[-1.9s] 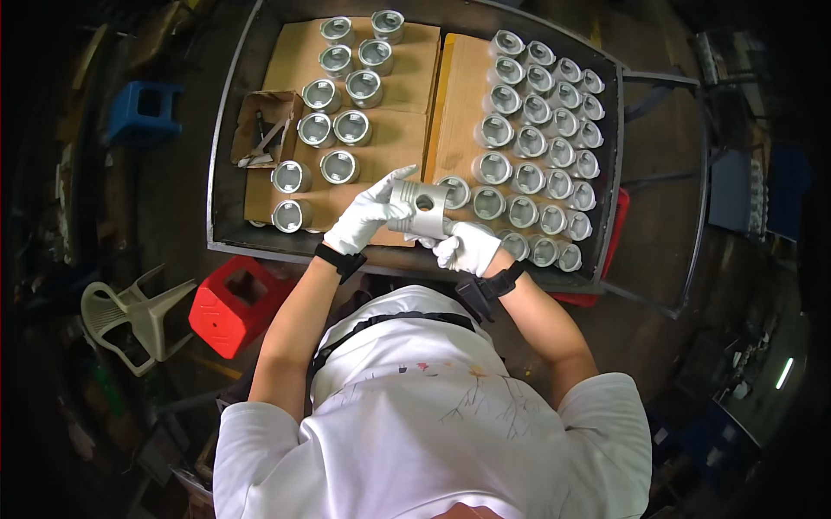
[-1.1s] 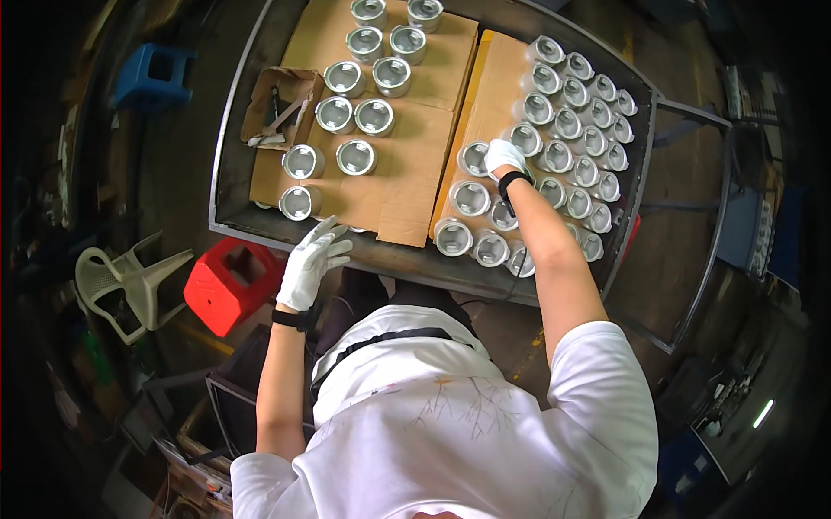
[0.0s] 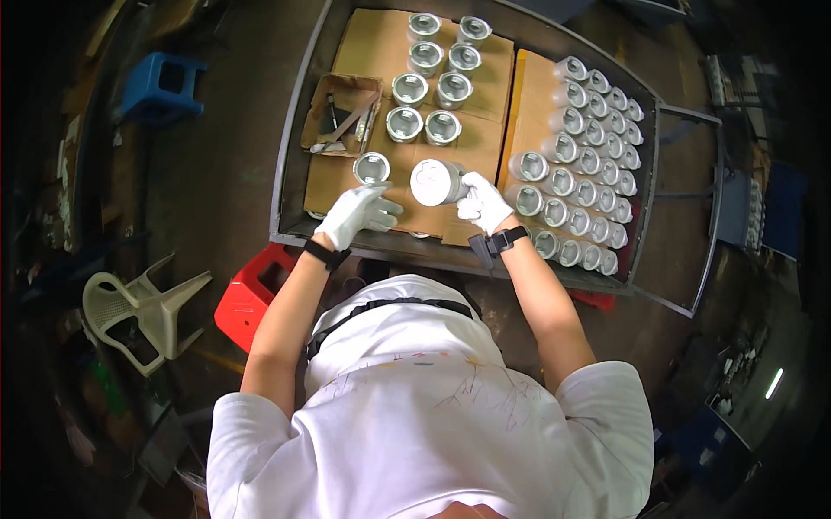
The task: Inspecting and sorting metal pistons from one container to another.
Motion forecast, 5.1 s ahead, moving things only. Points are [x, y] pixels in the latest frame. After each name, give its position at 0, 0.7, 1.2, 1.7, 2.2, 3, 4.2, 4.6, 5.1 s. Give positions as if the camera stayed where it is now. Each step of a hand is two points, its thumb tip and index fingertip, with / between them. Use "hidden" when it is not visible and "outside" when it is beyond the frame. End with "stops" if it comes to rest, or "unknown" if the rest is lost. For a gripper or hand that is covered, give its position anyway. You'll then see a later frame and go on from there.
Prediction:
aluminum piston: [438, 182] [471, 191] [483, 180] [466, 187] [475, 199] [487, 176] [527, 134] [534, 133] [534, 133]
aluminum piston: [441, 127] [441, 127] [441, 127] [441, 127] [441, 127] [441, 127] [441, 127] [438, 127] [458, 168]
left hand: [378, 188]/[390, 190] [447, 167]/[473, 186] [456, 160]/[459, 150] [442, 156]/[465, 159] [452, 167]/[466, 172] [461, 168]/[470, 146] [415, 220]/[418, 204] [396, 224]/[401, 212] [383, 206]/[396, 198]
right hand: [465, 177]/[463, 185] [496, 183]/[491, 193] [490, 196]/[481, 184] [483, 197]/[497, 191] [489, 153]/[488, 183] [518, 189]/[477, 222] [536, 135]/[538, 139] [427, 148]/[432, 145] [476, 161]/[474, 167]

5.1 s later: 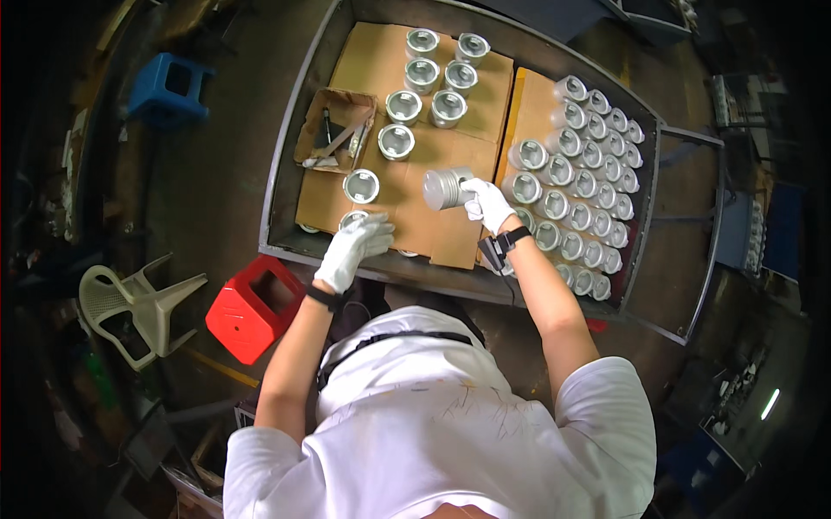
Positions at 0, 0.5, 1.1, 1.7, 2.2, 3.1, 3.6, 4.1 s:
aluminum piston: [448, 188] [465, 214] [472, 212] [460, 207] [468, 227] [445, 196] [470, 243] [548, 117]
left hand: [369, 225]/[382, 217] [437, 200]/[454, 216] [444, 182]/[476, 195] [432, 174]/[457, 184] [442, 193]/[456, 195] [429, 174]/[454, 173] [463, 200]/[471, 227] [430, 206]/[445, 219]
right hand: [467, 182]/[465, 187] [488, 205]/[475, 210] [482, 226]/[477, 202] [478, 219]/[480, 220] [480, 185]/[483, 212] [514, 184]/[498, 214] [480, 230]/[475, 218] [551, 121]/[557, 130]

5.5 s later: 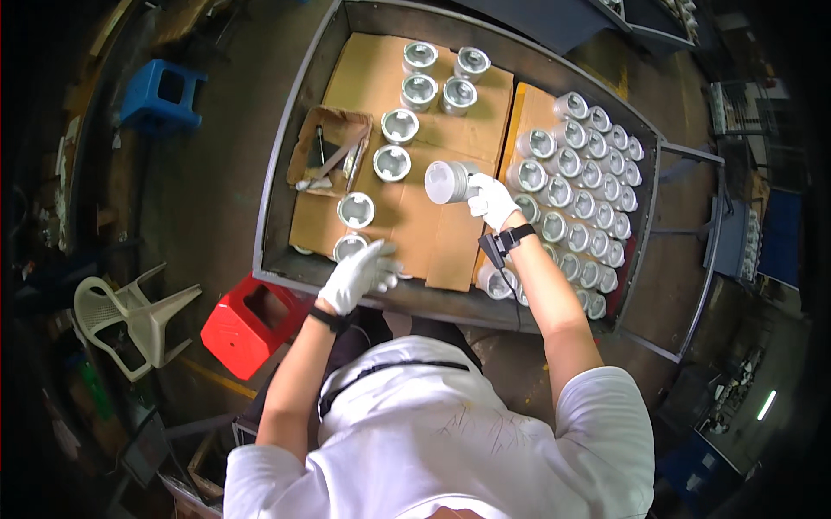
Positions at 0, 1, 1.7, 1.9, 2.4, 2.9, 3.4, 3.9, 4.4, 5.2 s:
aluminum piston: [449, 182] [455, 240] [444, 244] [458, 251] [443, 253] [447, 236] [474, 273] [550, 105] [536, 113] [544, 112]
left hand: [376, 246]/[394, 250] [424, 210]/[453, 214] [418, 208]/[450, 215] [429, 214]/[448, 214] [418, 215]/[447, 225] [433, 229]/[442, 209] [459, 236]/[473, 257] [437, 235]/[455, 252] [411, 261]/[430, 273] [412, 255]/[426, 266]
right hand: [471, 178]/[469, 182] [469, 248]/[462, 235] [477, 249]/[480, 246] [474, 241]/[472, 237] [497, 204]/[482, 231] [501, 219]/[501, 225] [472, 254]/[469, 248] [554, 108]/[559, 117] [545, 113]/[547, 119] [544, 181]/[544, 195]

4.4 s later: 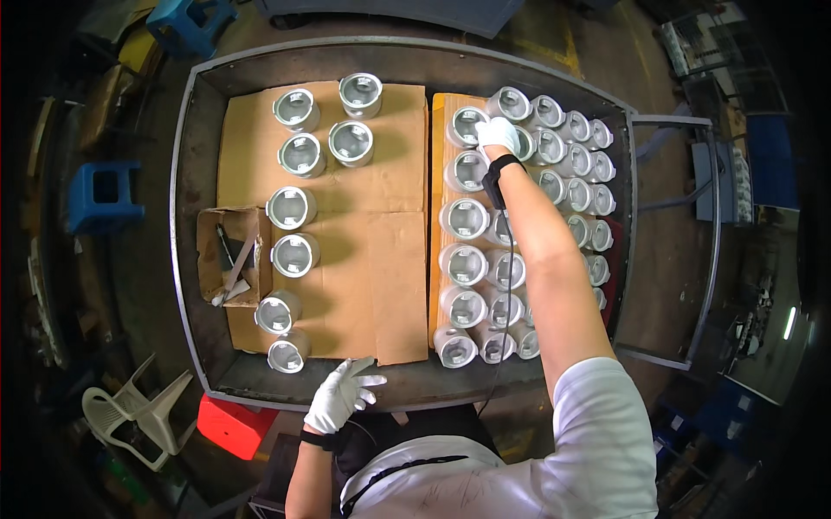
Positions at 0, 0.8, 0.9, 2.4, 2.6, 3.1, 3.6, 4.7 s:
left hand: [345, 361]/[374, 362] [339, 362]/[364, 361] [332, 366]/[357, 364] [328, 386]/[348, 380] [330, 383]/[351, 376] [322, 384]/[343, 378] [327, 376]/[347, 373] [318, 380]/[336, 376]
right hand: [480, 123]/[485, 129] [490, 224]/[493, 238] [474, 295]/[478, 302] [463, 309]/[462, 307] [461, 305]/[460, 304] [462, 269]/[461, 263] [463, 239]/[462, 236] [466, 184]/[469, 182]

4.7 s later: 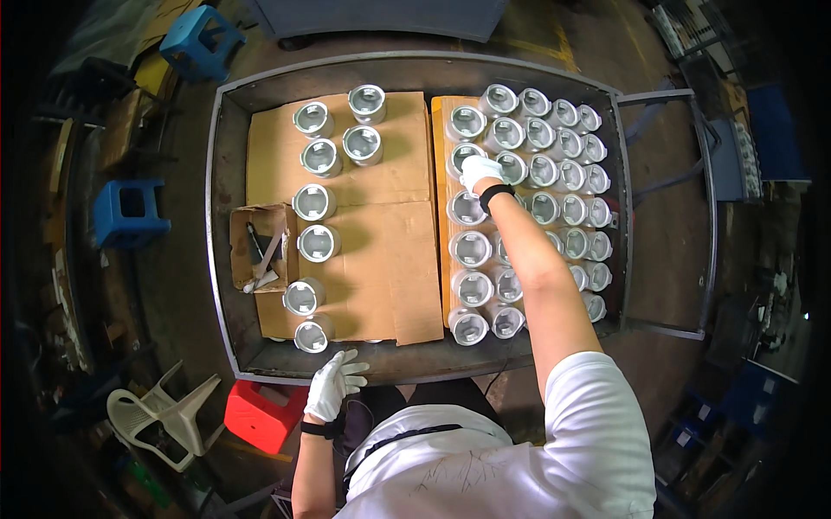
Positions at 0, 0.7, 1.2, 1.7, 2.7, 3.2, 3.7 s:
aluminum piston: [312, 335] [312, 335] [312, 335] [309, 336] [376, 328] [370, 342] [379, 336]
left hand: [338, 355]/[356, 354] [336, 362]/[355, 360] [341, 364]/[359, 361] [302, 372]/[323, 365] [324, 341]/[352, 342] [338, 331]/[375, 335] [336, 324]/[357, 300]
right hand: [465, 176]/[469, 174] [465, 137]/[471, 133] [458, 137]/[464, 134] [318, 339]/[320, 337] [404, 308]/[401, 317] [403, 317]/[395, 323] [406, 338]/[390, 328]

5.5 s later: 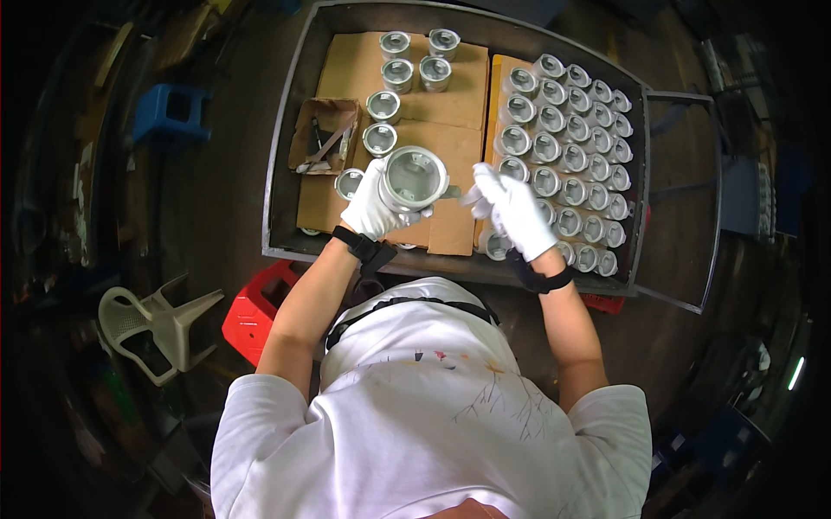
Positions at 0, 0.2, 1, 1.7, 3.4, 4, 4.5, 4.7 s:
aluminum piston: [413, 179] [430, 182] [508, 68] [521, 59] [515, 63] stops
aluminum piston: [434, 73] [434, 73] [434, 73] [434, 73] [437, 194] [428, 194] [418, 192] [421, 195]
left hand: [426, 202]/[429, 173] [419, 167]/[436, 172] [419, 183]/[442, 198] [408, 233]/[431, 244] [403, 177]/[428, 206] [393, 174]/[420, 174] [388, 176]/[417, 178] [395, 175]/[427, 182]
right hand: [480, 172]/[474, 206] [456, 197]/[471, 182] [517, 73]/[523, 83] [531, 60]/[537, 65] [462, 190]/[462, 202] [444, 216]/[433, 201] [441, 215]/[445, 209] [447, 208]/[453, 203]

